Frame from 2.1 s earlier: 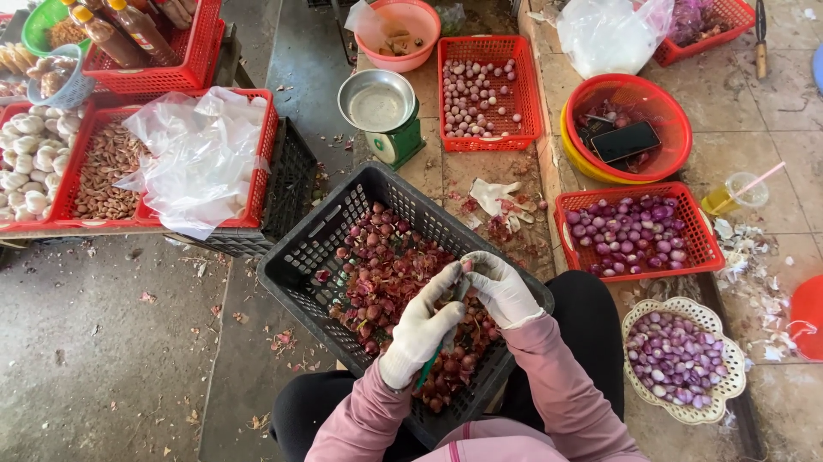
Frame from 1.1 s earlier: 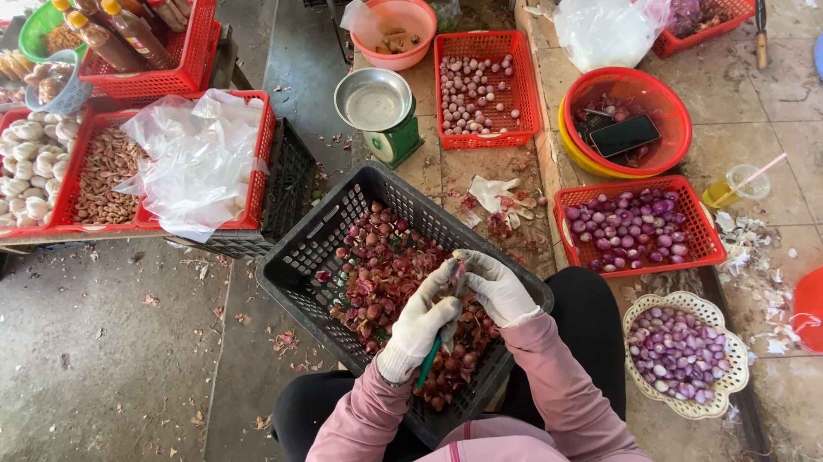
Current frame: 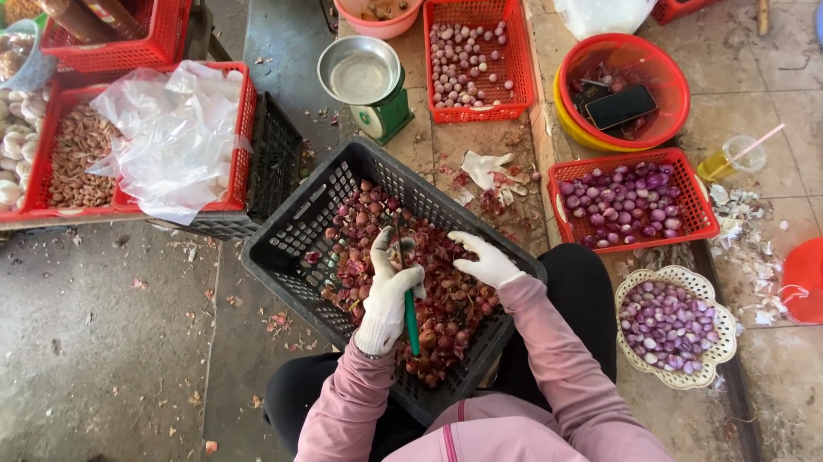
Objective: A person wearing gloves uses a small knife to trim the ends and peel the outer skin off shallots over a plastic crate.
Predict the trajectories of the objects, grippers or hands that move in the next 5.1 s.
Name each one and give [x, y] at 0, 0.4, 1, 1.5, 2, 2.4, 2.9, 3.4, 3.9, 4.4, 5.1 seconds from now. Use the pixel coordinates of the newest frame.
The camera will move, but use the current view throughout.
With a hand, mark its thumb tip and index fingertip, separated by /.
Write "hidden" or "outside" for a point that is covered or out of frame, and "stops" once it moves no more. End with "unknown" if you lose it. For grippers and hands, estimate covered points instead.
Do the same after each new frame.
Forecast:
green-handled knife: [406, 289] [380, 264] [370, 263] [375, 273] [390, 299] [337, 290] [337, 284] [424, 298] [443, 274] [444, 262] [446, 262]
handful of dry shallot skins: [450, 285] [450, 285] [415, 292] [441, 250] [510, 172] [493, 196] stops
left hand: [420, 270]/[393, 230] [378, 241]/[375, 224] [366, 236]/[364, 219] [368, 245]/[369, 226] [383, 276]/[384, 249] [322, 267]/[324, 244] [312, 261]/[313, 238] [434, 277]/[420, 236] [452, 290]/[442, 244] [449, 268]/[447, 244] [444, 270]/[431, 238]
right hand: [453, 266]/[451, 234] [406, 249]/[419, 221] [425, 309]/[415, 312] [440, 247]/[450, 243] [502, 182]/[501, 156] [431, 221]/[419, 204] [416, 287]/[411, 282] [445, 260]/[439, 229] [457, 243]/[462, 228] [453, 235]/[447, 232] [452, 236]/[451, 228]

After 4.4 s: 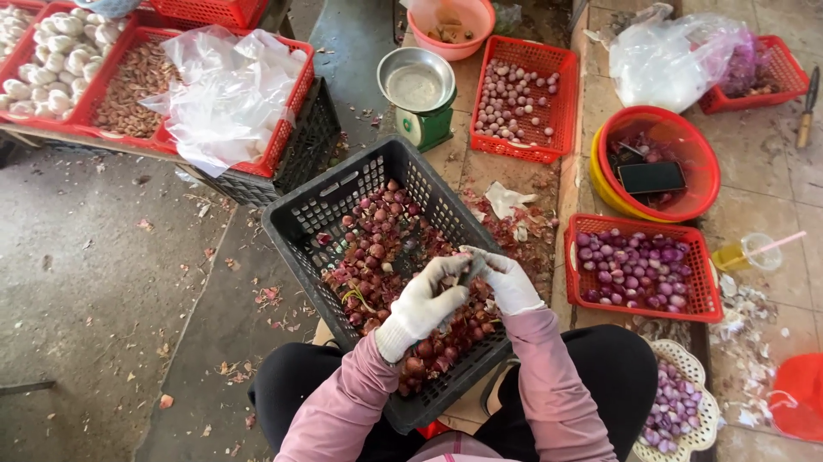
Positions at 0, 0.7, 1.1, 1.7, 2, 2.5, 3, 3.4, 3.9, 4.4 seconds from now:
green-handled knife: [460, 278] [460, 279] [430, 315] [428, 299] [438, 307] [462, 285] [457, 282] [429, 300] [427, 298] [457, 279]
round purple shallot: [468, 261] [465, 257] [459, 263] [582, 249] hidden hidden hidden hidden hidden hidden
sprouted purple shallot: hidden hidden hidden [521, 279] [475, 264] [465, 266] [453, 257] [467, 262] [463, 268] [457, 261]
left hand: [464, 285]/[467, 262] [457, 286]/[452, 253] [457, 284]/[455, 244] [438, 271]/[438, 245] [453, 281]/[453, 250] [463, 294]/[459, 261] [458, 293]/[450, 266] [443, 280]/[426, 242] [439, 271]/[433, 249] [459, 287]/[449, 264]
right hand: [472, 256]/[467, 252] [469, 258]/[470, 250] [461, 268]/[459, 244] [582, 248]/[552, 231] [478, 270]/[478, 253] [466, 267]/[472, 261] [456, 266]/[454, 255] [468, 270]/[467, 256] stops

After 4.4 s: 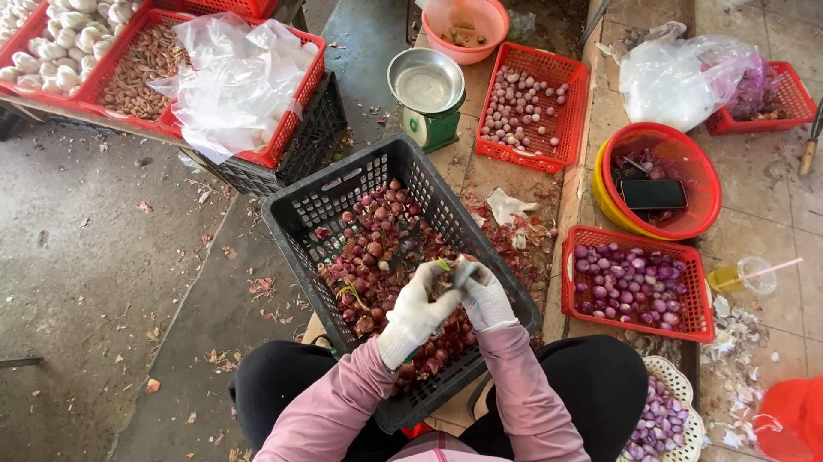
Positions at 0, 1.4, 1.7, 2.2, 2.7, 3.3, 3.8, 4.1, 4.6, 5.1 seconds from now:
green-handled knife: [454, 282] [427, 313] [433, 314] [415, 298] [426, 306] [428, 315] [445, 288] [422, 309] [428, 325] [410, 307]
left hand: [456, 291]/[447, 267] [436, 280]/[445, 262] [449, 291]/[454, 268] [425, 266]/[421, 244] [444, 282]/[443, 253] [444, 289]/[451, 261] [454, 292]/[450, 256] [440, 283]/[437, 248] [445, 296]/[446, 264] [418, 277]/[413, 244]
right hand: [460, 273]/[463, 262] [463, 274]/[464, 255] [469, 274]/[469, 254] [468, 273]/[465, 258] [458, 274]/[469, 246] [468, 272]/[467, 256] [465, 272]/[462, 256] [468, 271]/[464, 253] [468, 271]/[461, 259] [455, 310]/[454, 305]

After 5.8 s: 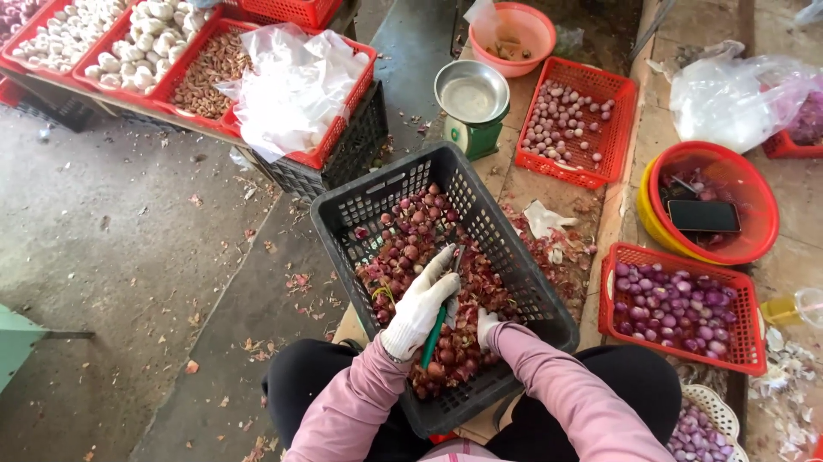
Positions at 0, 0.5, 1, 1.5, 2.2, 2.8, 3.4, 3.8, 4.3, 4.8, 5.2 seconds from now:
green-handled knife: [442, 308] [446, 303] [455, 325] [482, 290] [475, 278] [454, 296] [471, 303] [490, 287] [462, 320] [467, 303] [495, 290]
pink-purple shallot: hidden [468, 272] [488, 259] [493, 270] [485, 259] [489, 275] [500, 267] [504, 267] [499, 273] [485, 277] [502, 267]
reddish unpeeled shallot: hidden [471, 291] [495, 293] [513, 281] [503, 295] [511, 303] [513, 303] [514, 307] [512, 305] [504, 311] [513, 304]
left hand: [453, 281]/[451, 251] [460, 273]/[458, 242] [477, 301]/[474, 260] [496, 296]/[485, 256] [481, 282]/[473, 255] [466, 270]/[455, 237] [489, 292]/[463, 240] [499, 301]/[498, 264] [491, 300]/[480, 252] [482, 277]/[479, 263] [493, 302]/[497, 258]
right hand: [467, 345]/[460, 313] [461, 273]/[462, 260] [496, 276]/[495, 261] [494, 270]/[498, 267] [496, 262]/[496, 262] [493, 276]/[489, 261] [501, 270]/[501, 262] [502, 269]/[502, 261] [499, 277]/[498, 261] [485, 288]/[488, 273] [500, 273]/[500, 255]

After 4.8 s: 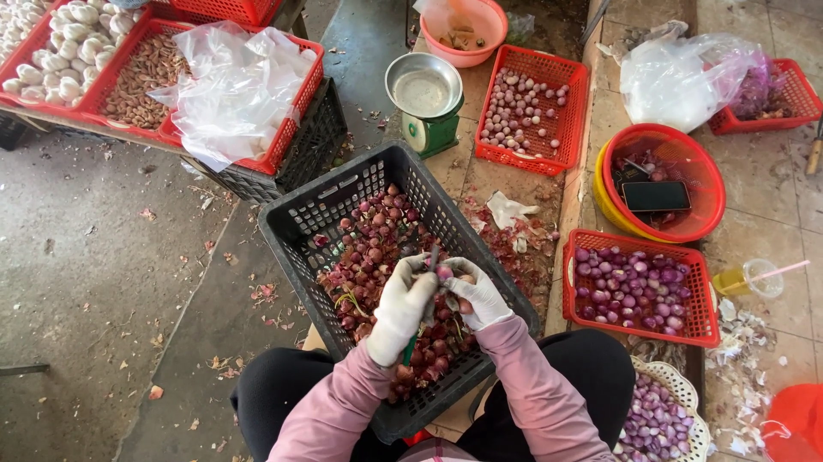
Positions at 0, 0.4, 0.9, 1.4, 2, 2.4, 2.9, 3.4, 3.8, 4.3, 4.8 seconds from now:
green-handled knife: [423, 303] [448, 287] [451, 292] [418, 308] [448, 284] [454, 288] [415, 311] [453, 289] [416, 315] [412, 307] [421, 319]
pink-purple shallot: [444, 273] [460, 262] [464, 262] [455, 271] [459, 256] [463, 260] [459, 263] [465, 258] [457, 268] [574, 250] hidden
reddish unpeeled shallot: [464, 305] [472, 298] [476, 298] [476, 301] [473, 304] [472, 303] [477, 302] [477, 303] [478, 307] [535, 286] [481, 304]
left hand: [435, 276]/[433, 261] [447, 300]/[448, 255] [449, 301]/[453, 261] [427, 274]/[421, 246] [455, 294]/[452, 250] [458, 298]/[457, 257] [430, 282]/[422, 242] [454, 301]/[453, 260] [436, 293]/[429, 244] [422, 275]/[420, 247] [445, 292]/[441, 253]
right hand: [445, 284]/[446, 269] [458, 268]/[457, 249] [462, 270]/[464, 255] [465, 272]/[461, 259] [466, 270]/[466, 258] [468, 266]/[469, 257] [467, 267]/[461, 252] [465, 260]/[467, 253] [462, 272]/[455, 255] [588, 254]/[567, 243] [464, 269]/[466, 256]

